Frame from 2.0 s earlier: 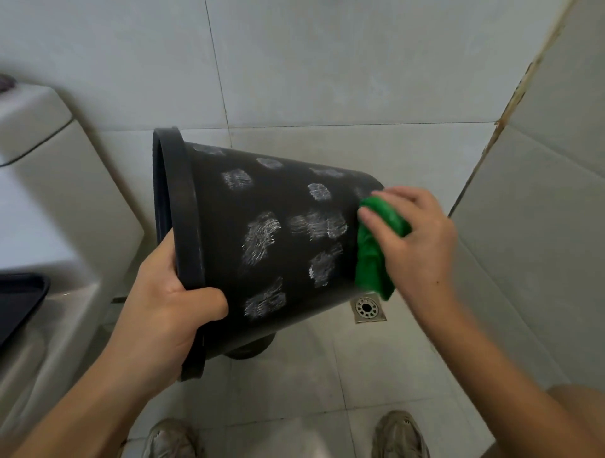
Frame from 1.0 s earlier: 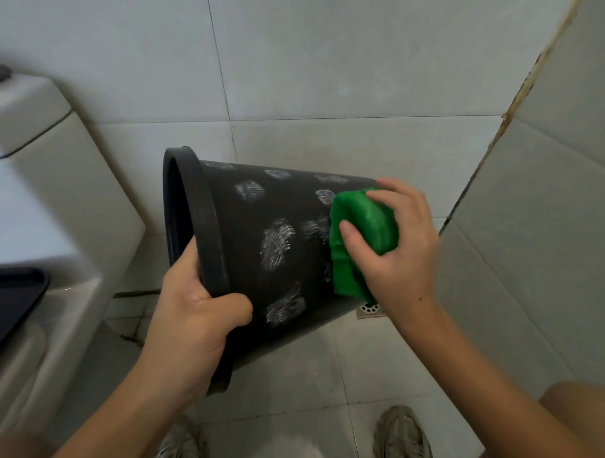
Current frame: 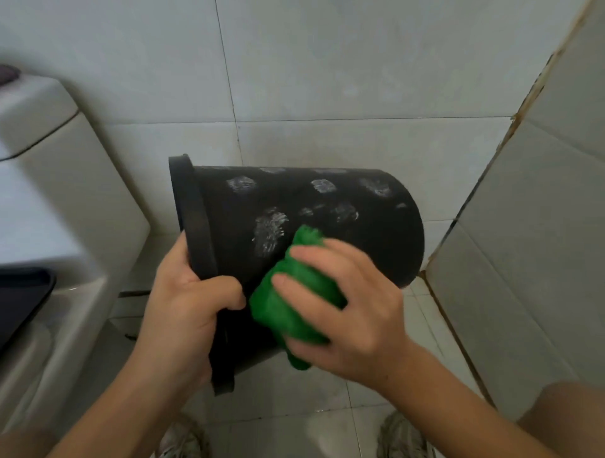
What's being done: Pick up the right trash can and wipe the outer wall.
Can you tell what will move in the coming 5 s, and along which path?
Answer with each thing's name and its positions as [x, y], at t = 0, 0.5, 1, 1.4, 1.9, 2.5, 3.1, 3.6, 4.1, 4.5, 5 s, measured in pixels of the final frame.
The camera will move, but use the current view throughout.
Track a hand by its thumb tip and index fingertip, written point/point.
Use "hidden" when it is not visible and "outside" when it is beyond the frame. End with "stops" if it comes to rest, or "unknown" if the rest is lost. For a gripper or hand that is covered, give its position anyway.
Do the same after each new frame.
black trash can with white deer print: [291, 255] [291, 251] [269, 249] [274, 247] [274, 258] [267, 254] [270, 253] [275, 251] [279, 254] [270, 245] [284, 257]
green cloth: [295, 296] [345, 263] [365, 240] [312, 284] [301, 311] [297, 312] [327, 273] [338, 267] [335, 268] [332, 272] [301, 300]
left hand: [248, 309]/[262, 231] [243, 301]/[253, 230] [257, 295]/[259, 220] [265, 286]/[264, 215] [256, 298]/[259, 229] [258, 308]/[268, 235] [271, 326]/[301, 249] [280, 325]/[314, 246] [292, 324]/[323, 247] [284, 320]/[311, 243] [280, 320]/[309, 245]
right hand: [281, 295]/[285, 256] [331, 247]/[338, 211] [359, 218]/[369, 188] [296, 272]/[303, 241] [284, 311]/[280, 285] [280, 301]/[276, 275] [315, 253]/[311, 225] [322, 238]/[322, 211] [323, 238]/[320, 216] [319, 247]/[318, 220] [287, 282]/[280, 259]

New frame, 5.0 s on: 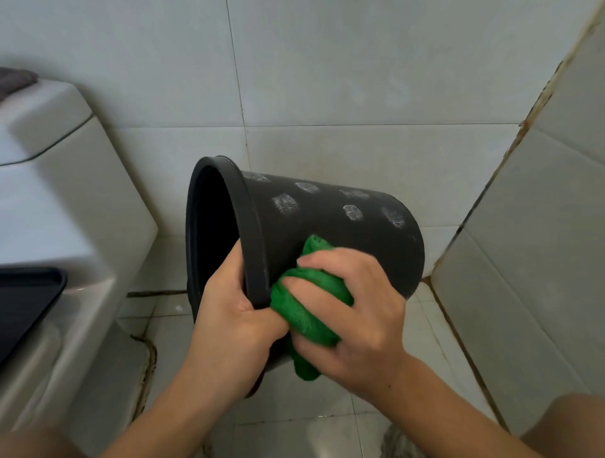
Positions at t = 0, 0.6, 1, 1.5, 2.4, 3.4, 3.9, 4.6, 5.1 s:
black trash can with white deer print: [295, 262] [286, 260] [296, 268] [284, 275] [284, 263] [279, 247] [264, 251] [281, 249] [275, 259]
green cloth: [310, 304] [348, 271] [325, 279] [408, 259] [404, 260] [405, 283] [403, 295] [388, 272] [366, 281]
left hand: [289, 324]/[320, 250] [295, 316]/[320, 248] [299, 321]/[325, 253] [251, 335]/[275, 262] [251, 328]/[280, 253] [226, 250]/[232, 194] [208, 256]/[223, 187] [246, 284]/[255, 230] [223, 298]/[246, 247]
right hand: [296, 286]/[290, 263] [340, 238]/[340, 218] [314, 247]/[313, 226] [405, 228]/[404, 213] [390, 227]/[410, 223] [389, 259]/[393, 248] [391, 267]/[399, 259] [375, 248]/[388, 235] [349, 260]/[361, 244]

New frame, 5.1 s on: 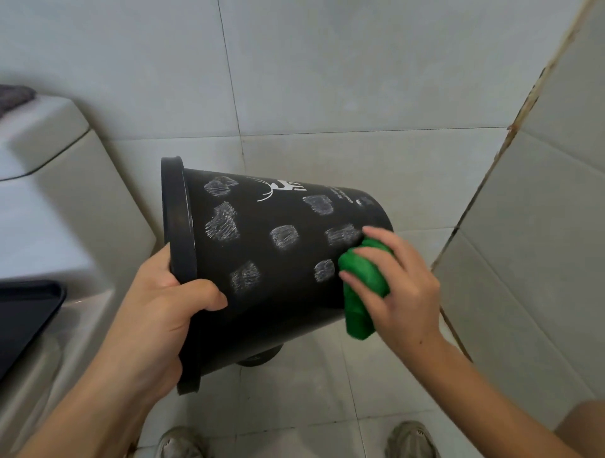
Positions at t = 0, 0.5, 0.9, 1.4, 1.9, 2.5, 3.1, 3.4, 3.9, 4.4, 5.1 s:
black trash can with white deer print: [274, 266] [278, 258] [282, 250] [289, 257] [289, 260] [300, 266] [310, 266] [307, 267] [310, 280] [303, 277] [287, 277]
green cloth: [364, 285] [393, 256] [402, 249] [373, 278] [388, 264] [378, 270] [406, 254] [409, 256] [385, 276] [395, 270] [391, 261]
left hand: [225, 307]/[246, 256] [235, 309]/[254, 259] [253, 324]/[259, 281] [270, 335]/[261, 302] [280, 336]/[280, 295] [290, 334]/[302, 321] [298, 357]/[313, 317] [295, 356]/[314, 329] [289, 357]/[301, 307] [293, 367]/[302, 314] [275, 335]/[282, 289]
right hand: [346, 265]/[358, 249] [382, 230]/[392, 218] [389, 216]/[397, 209] [356, 246]/[365, 233] [373, 228]/[379, 223] [352, 231]/[359, 223] [376, 211]/[383, 211] [376, 211]/[382, 213] [352, 240]/[354, 230] [366, 230]/[369, 225] [369, 219]/[373, 215]

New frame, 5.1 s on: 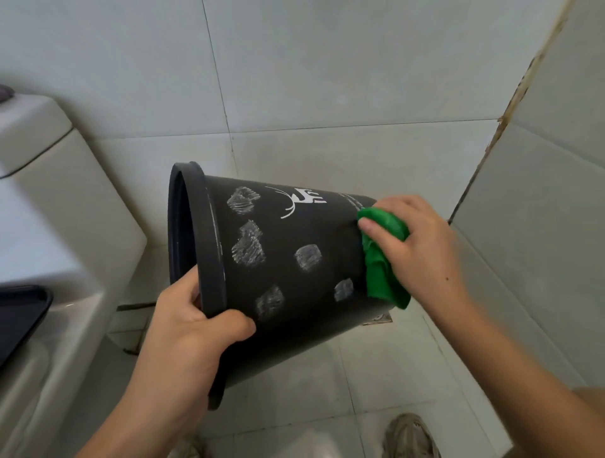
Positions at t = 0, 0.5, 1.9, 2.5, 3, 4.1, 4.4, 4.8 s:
black trash can with white deer print: [274, 275] [271, 271] [268, 284] [292, 287] [284, 278] [276, 276] [283, 282] [283, 282]
green cloth: [383, 256] [369, 268] [358, 274] [339, 295] [362, 272] [353, 285] [388, 268] [394, 269]
left hand: [263, 335]/[269, 288] [251, 318]/[262, 265] [269, 332]/[286, 288] [286, 331]/[307, 292] [298, 335]/[330, 304] [288, 339]/[315, 316] [269, 345]/[291, 320] [267, 348]/[290, 318]
right hand: [359, 214]/[363, 210] [352, 234]/[359, 226] [341, 234]/[345, 230] [311, 265]/[319, 253] [339, 230]/[342, 226] [332, 248]/[339, 240] [362, 226]/[367, 224] [367, 230]/[373, 229]

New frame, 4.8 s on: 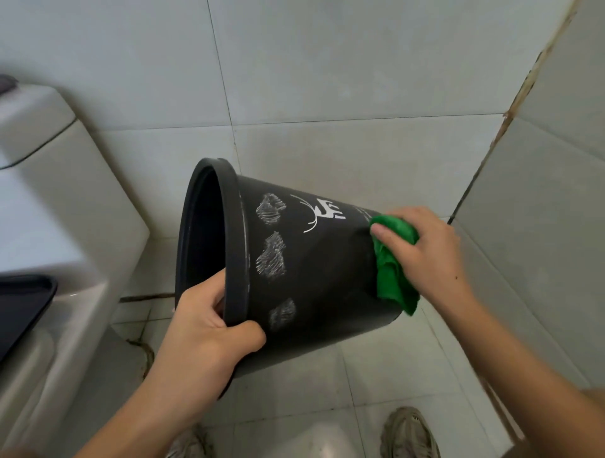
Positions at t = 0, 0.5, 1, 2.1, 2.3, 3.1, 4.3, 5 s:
black trash can with white deer print: [284, 272] [295, 286] [287, 287] [287, 302] [289, 306] [268, 287] [276, 293] [274, 274]
green cloth: [395, 263] [377, 266] [362, 281] [357, 274] [362, 286] [405, 244] [360, 248] [340, 246]
left hand: [267, 337]/[291, 308] [263, 330]/[277, 291] [278, 334]/[294, 298] [280, 326]/[304, 301] [286, 329]/[315, 308] [237, 297]/[257, 262] [266, 320]/[285, 279] [252, 310]/[268, 264]
right hand: [369, 223]/[375, 222] [361, 227]/[358, 219] [348, 244]/[340, 232] [357, 240]/[356, 234] [358, 253]/[354, 240] [398, 221]/[410, 230] [338, 259]/[350, 211] [325, 244]/[334, 216]

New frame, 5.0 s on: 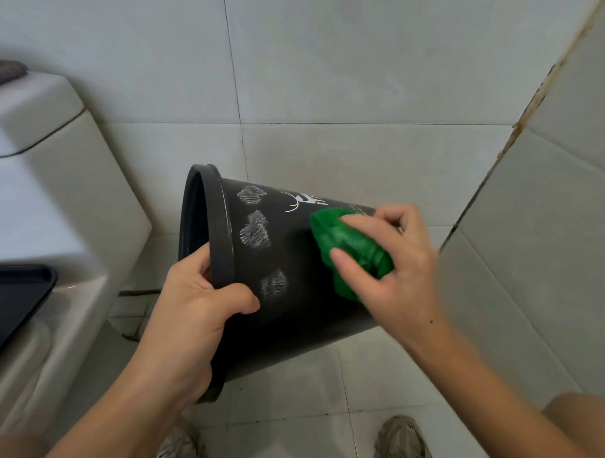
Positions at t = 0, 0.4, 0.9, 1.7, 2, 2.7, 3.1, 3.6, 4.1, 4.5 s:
black trash can with white deer print: [283, 276] [286, 267] [280, 256] [274, 267] [275, 264] [271, 273] [284, 283] [274, 257] [287, 266] [274, 256]
green cloth: [349, 250] [372, 236] [361, 235] [296, 311] [296, 315] [320, 267] [320, 287] [330, 258] [312, 290] [413, 273]
left hand: [259, 311]/[277, 265] [275, 320]/[286, 287] [291, 303]/[310, 271] [273, 241]/[294, 240] [262, 245]/[290, 245] [287, 314]/[306, 289] [301, 317]/[310, 294] [301, 305]/[318, 285] [292, 307]/[316, 279] [269, 294]/[284, 265]
right hand: [334, 247]/[343, 219] [363, 209]/[369, 177] [353, 235]/[351, 188] [297, 317]/[274, 295] [291, 320]/[270, 302] [322, 268]/[299, 232] [319, 278]/[291, 252] [335, 245]/[313, 212] [320, 282]/[287, 259] [391, 246]/[409, 197]

